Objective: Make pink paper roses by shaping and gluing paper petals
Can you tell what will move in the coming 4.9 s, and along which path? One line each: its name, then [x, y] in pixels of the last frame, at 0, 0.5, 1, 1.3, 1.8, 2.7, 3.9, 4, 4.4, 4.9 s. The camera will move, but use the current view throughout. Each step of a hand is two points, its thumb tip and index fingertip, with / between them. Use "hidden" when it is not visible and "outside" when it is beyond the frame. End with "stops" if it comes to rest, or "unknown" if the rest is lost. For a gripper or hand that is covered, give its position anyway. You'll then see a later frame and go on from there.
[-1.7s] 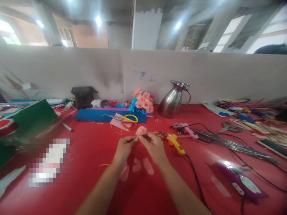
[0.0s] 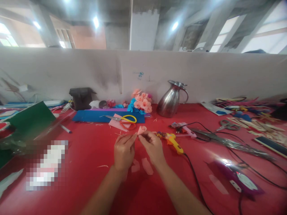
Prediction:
pink paper rose bud on a stem: [142, 130] [137, 132] [137, 131] [134, 129] [133, 130] [125, 127] [126, 137] [126, 136] [125, 137] [119, 134]
pink paper petal: [135, 166] [135, 166] [135, 166] [135, 166] [135, 166] [135, 166] [136, 148] [137, 145] [138, 143] [131, 138]
left hand: [133, 141]/[138, 135] [135, 138]/[135, 136] [134, 137]/[135, 136] [133, 136]/[133, 136] [132, 135]/[133, 137] [129, 134]/[128, 135] [138, 143]/[137, 141] [139, 147]/[138, 139] [140, 146]/[137, 137] [132, 135]/[130, 139]
right hand: [139, 135]/[139, 137] [138, 138]/[136, 136] [138, 137]/[137, 136] [136, 139]/[135, 136] [133, 141]/[131, 139] [138, 138]/[137, 137] [138, 146]/[137, 147] [138, 145]/[136, 146] [139, 143]/[138, 135] [136, 135]/[135, 129]

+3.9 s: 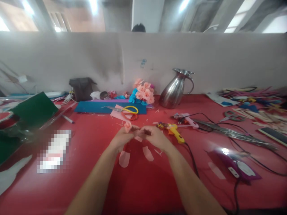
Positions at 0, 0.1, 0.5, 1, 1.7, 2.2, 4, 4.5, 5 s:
pink paper rose bud on a stem: [128, 127] [128, 126] [128, 127] [121, 124] [98, 120] [97, 120] [92, 121] stops
pink paper petal: [139, 137] [139, 134] [140, 132] [133, 128] [112, 118] [110, 117] [107, 116] stops
scissors with yellow and red handles: [124, 110] [124, 110] [124, 110] [124, 110] [120, 106] [137, 126] hidden [133, 138] [131, 138]
left hand: [140, 132]/[139, 130] [141, 135]/[140, 128] [142, 135]/[139, 126] [134, 125]/[132, 129] [113, 116]/[112, 120] [112, 115]/[115, 117] [108, 115]/[108, 119] stops
right hand: [140, 135]/[139, 136] [140, 134]/[138, 135] [141, 132]/[140, 125] [138, 124]/[137, 119] [128, 110]/[125, 101] [141, 126]/[136, 129] unknown

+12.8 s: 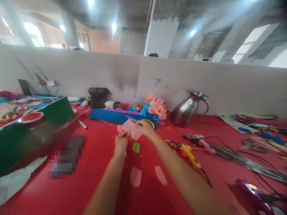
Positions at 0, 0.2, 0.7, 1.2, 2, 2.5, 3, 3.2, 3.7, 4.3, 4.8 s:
pink paper rose bud on a stem: [120, 129] [120, 129] [122, 130] [124, 131] [125, 131] [125, 131] [139, 139] [140, 140] [143, 142] [144, 142] [146, 143]
pink paper petal: [130, 134] [133, 135] [136, 138] [137, 138] [138, 139] [141, 142] [148, 153] stops
yellow hot glue gun: [187, 152] [187, 152] [187, 152] [187, 152] [187, 152] [187, 152] [186, 150] [185, 150] [183, 152] [169, 159] [169, 158]
left hand: [132, 133]/[130, 133] [134, 133]/[131, 135] [135, 135]/[133, 135] [137, 136]/[136, 136] [137, 138]/[135, 137] [139, 137]/[138, 137] [148, 150]/[147, 151] [146, 151]/[145, 152] [143, 152]/[144, 153] [144, 152]/[144, 153] [142, 154]/[145, 156]
right hand: [137, 126]/[135, 126] [136, 134]/[135, 139] [141, 139]/[140, 141] [140, 140]/[140, 142] [141, 142]/[141, 143] [145, 145]/[145, 146] unknown

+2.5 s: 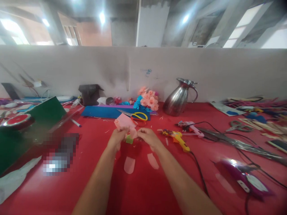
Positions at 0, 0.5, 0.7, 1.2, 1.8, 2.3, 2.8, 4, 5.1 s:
pink paper rose bud on a stem: [117, 124] [131, 130] [133, 131] [136, 132] [137, 132] [138, 133] [138, 134] [138, 134] [131, 129]
pink paper petal: [133, 133] [140, 142] [139, 143] [139, 144] [139, 143] [139, 144] [139, 144] [139, 144] [140, 141]
yellow hot glue gun: [178, 137] [177, 136] [176, 136] [171, 137] [159, 145] [159, 144] [159, 144] [158, 145] [171, 133]
left hand: [130, 128]/[130, 129] [140, 140]/[139, 140] [138, 141]/[138, 141] [136, 141]/[137, 142] [137, 141]/[137, 143] [135, 144]/[137, 145] [135, 144]/[137, 145] [135, 143]/[137, 144] [139, 139]/[137, 140]

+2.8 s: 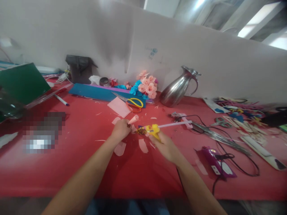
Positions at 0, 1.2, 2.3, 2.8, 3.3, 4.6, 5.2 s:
pink paper rose bud on a stem: [134, 119] [134, 119] [128, 113] [133, 113] [141, 111] [145, 116] [147, 115]
pink paper petal: [133, 129] [133, 129] [136, 126] [142, 121] [152, 116] [149, 119] [150, 117]
yellow hot glue gun: [154, 131] [153, 132] [166, 121] [173, 124] stops
left hand: [129, 128]/[131, 130] [130, 128]/[131, 129] [134, 124]/[132, 125] [138, 123]/[136, 121] [142, 119]/[144, 124] [144, 122]/[145, 128] [144, 122]/[143, 123]
right hand: [151, 134]/[148, 130] [150, 135]/[148, 132] [162, 119]/[162, 119] [145, 118]/[142, 121] [158, 112]/[153, 114] [152, 115]/[149, 117] [153, 115]/[150, 117]

